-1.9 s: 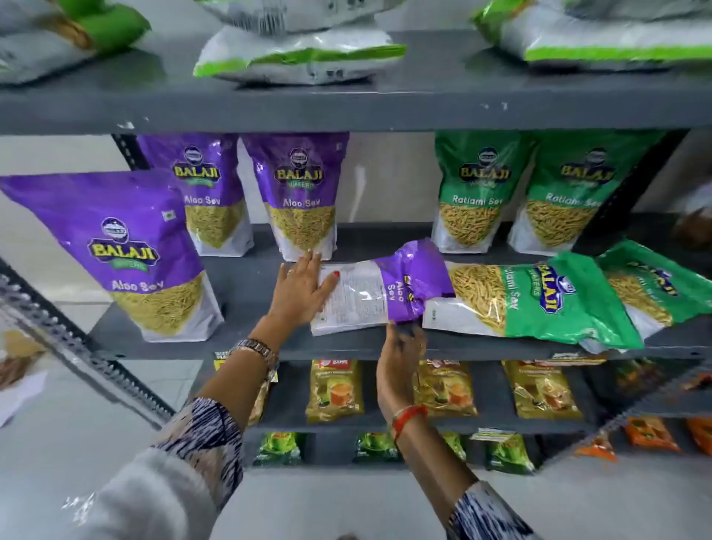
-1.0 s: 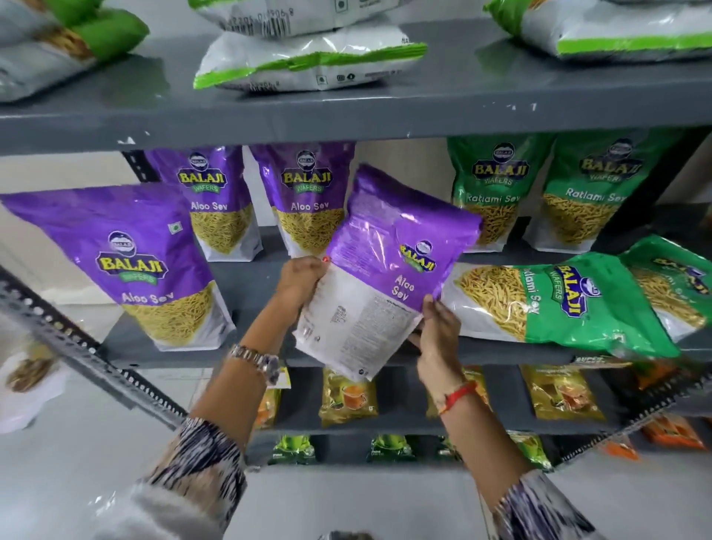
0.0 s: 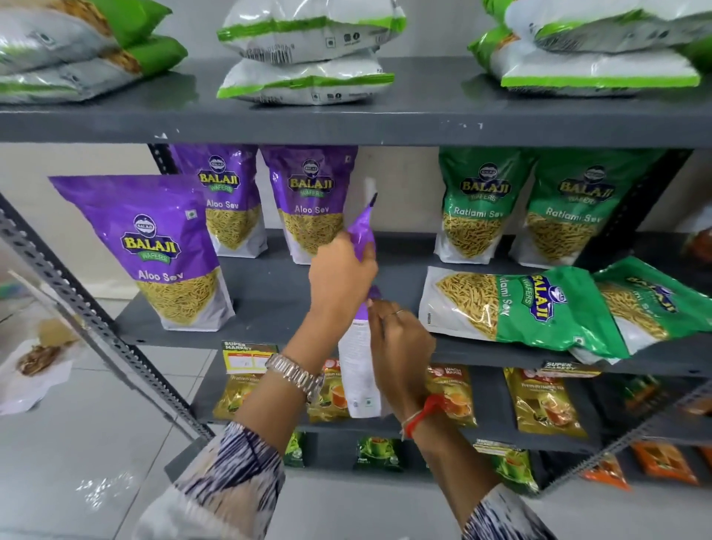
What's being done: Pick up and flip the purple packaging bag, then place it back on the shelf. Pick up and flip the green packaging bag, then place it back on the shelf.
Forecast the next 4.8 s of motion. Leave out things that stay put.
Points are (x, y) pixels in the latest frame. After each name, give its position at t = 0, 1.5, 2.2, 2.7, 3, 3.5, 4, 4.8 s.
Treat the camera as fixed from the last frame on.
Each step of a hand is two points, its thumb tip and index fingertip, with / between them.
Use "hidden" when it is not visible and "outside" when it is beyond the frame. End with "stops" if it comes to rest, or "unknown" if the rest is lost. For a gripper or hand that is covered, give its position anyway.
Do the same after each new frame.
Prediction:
purple Balaji Aloo Sev bag: (360, 312) (341, 281) (294, 267) (284, 258) (273, 260) stops
green Balaji Ratlami Sev bag: (523, 308) (523, 308) (523, 308) (523, 308) (523, 308) (517, 301) (517, 293) (557, 294)
left hand: (369, 244)/(353, 251) (333, 337)/(323, 301) (278, 300)/(274, 274) (277, 296)/(249, 274) (332, 309)/(310, 292) (529, 269)/(502, 276) (485, 271)/(485, 278) (482, 304)/(485, 314)
right hand: (371, 303)/(368, 313) (368, 295)/(367, 292) (303, 279)/(315, 271) (314, 283)/(334, 264) (437, 311)/(450, 318) (488, 302)/(522, 323) (514, 308)/(528, 318) (611, 313)/(591, 306)

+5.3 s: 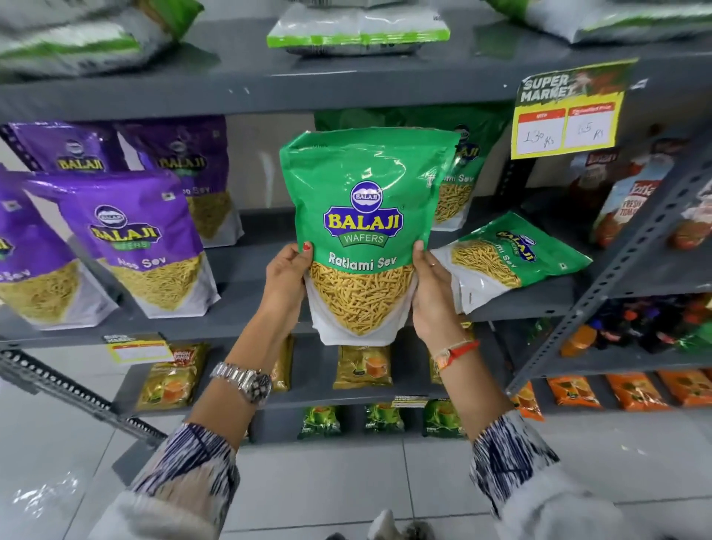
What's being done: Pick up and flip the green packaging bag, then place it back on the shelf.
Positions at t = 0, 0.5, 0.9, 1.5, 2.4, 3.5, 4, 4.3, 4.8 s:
green Balaji Ratlami Sev bag: (363, 239) (358, 214) (355, 216) stops
green Balaji Ratlami Sev bag: (503, 261) (503, 261) (503, 261) (489, 261) (524, 268) (503, 262) (492, 220) (493, 220) (482, 219)
left hand: (311, 247)/(320, 251) (318, 223)/(325, 223) (318, 233)/(306, 229) (472, 231)/(453, 236) (467, 264)/(470, 263) (441, 276)/(449, 277) (439, 236)/(446, 228) (446, 240)/(454, 233) (447, 248)/(446, 239)
right hand: (413, 246)/(396, 242) (400, 218)/(388, 217) (407, 232)/(410, 217) (504, 271)/(505, 290) (570, 293)/(552, 289) (557, 273)/(538, 266) (535, 222)/(520, 216) (532, 232)/(513, 228) (514, 234)/(496, 233)

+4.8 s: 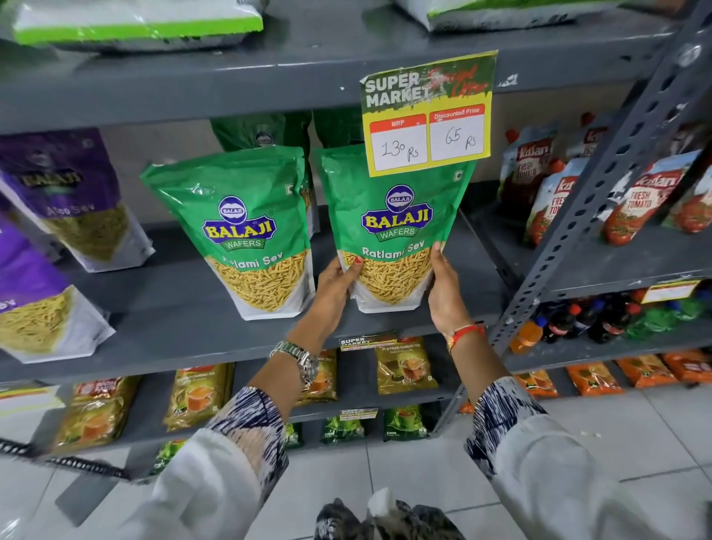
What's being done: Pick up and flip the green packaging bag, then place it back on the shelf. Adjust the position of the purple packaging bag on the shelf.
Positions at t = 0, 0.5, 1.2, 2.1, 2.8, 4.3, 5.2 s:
purple Balaji Aloo Sev bag: (31, 298) (31, 298) (31, 298) (31, 298) outside outside outside
green Balaji Ratlami Sev bag: (243, 236) (243, 236) (261, 241) (281, 242) stops
green Balaji Ratlami Sev bag: (394, 232) (152, 329) stops
left hand: (360, 264)/(362, 253) (260, 303)/(258, 297) (224, 267)/(224, 256) (28, 370)/(23, 375) outside outside outside
right hand: (430, 245)/(416, 243) (352, 297)/(354, 289) (294, 258)/(314, 253) (160, 336)/(175, 325) (63, 302)/(45, 305) outside (15, 364)/(39, 342)

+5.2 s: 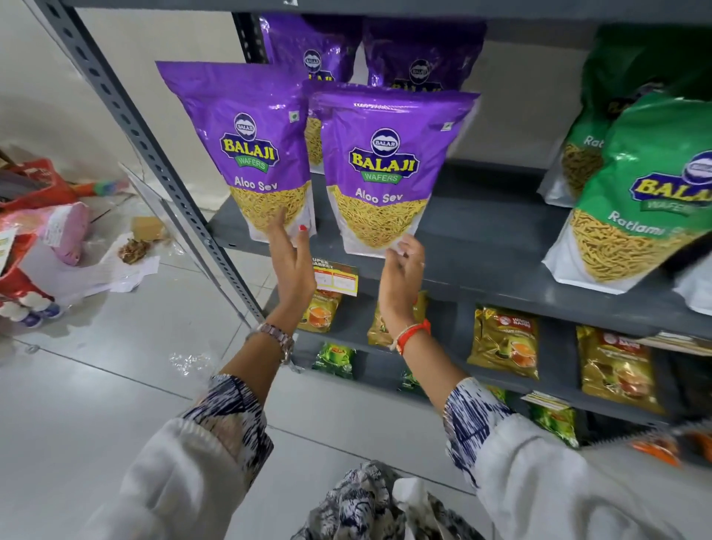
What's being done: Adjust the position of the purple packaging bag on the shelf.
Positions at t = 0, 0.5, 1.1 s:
left hand: (303, 226)/(290, 208) (335, 211)/(342, 208) (332, 215)/(333, 210)
right hand: (387, 250)/(397, 237) (419, 199)/(418, 198) (414, 207)/(416, 202)

